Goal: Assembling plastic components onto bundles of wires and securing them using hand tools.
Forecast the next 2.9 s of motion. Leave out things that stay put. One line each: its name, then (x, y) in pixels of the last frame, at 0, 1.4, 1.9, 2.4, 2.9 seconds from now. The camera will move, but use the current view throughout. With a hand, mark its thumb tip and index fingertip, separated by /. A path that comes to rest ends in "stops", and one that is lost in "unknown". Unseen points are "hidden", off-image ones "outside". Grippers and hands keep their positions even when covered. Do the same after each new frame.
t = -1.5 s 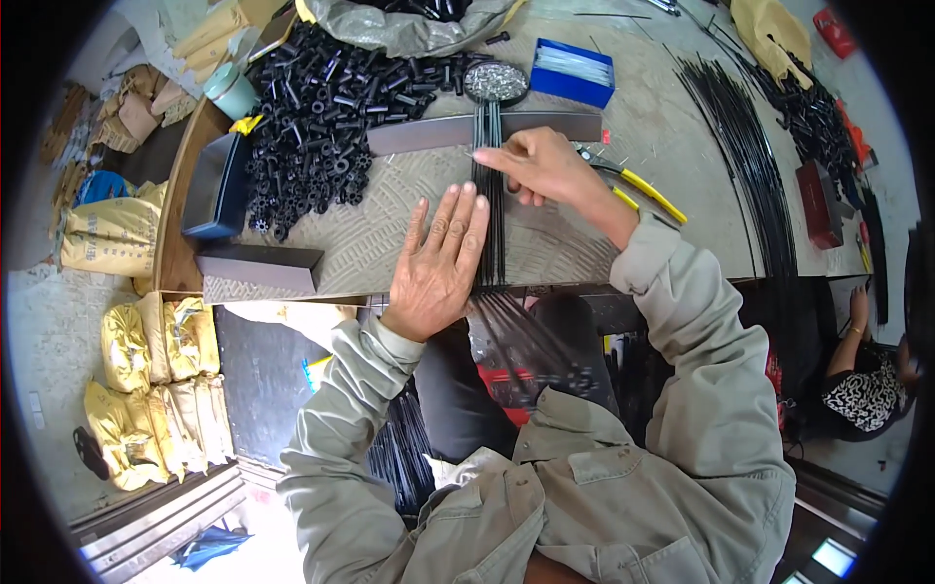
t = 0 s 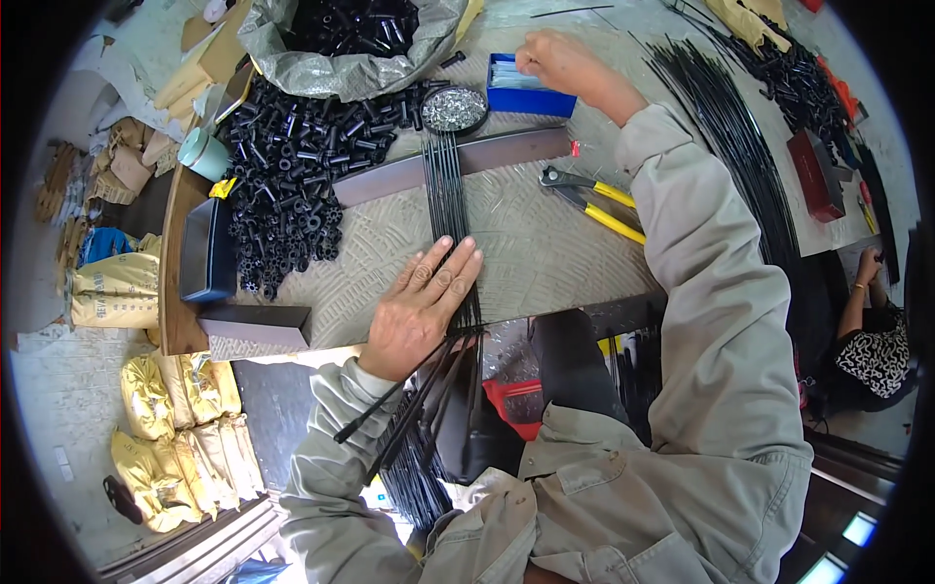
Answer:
right hand: (528, 65)/(529, 62) (474, 130)/(472, 129) (470, 131)/(471, 127) (495, 124)/(492, 122) (492, 101)/(486, 98)

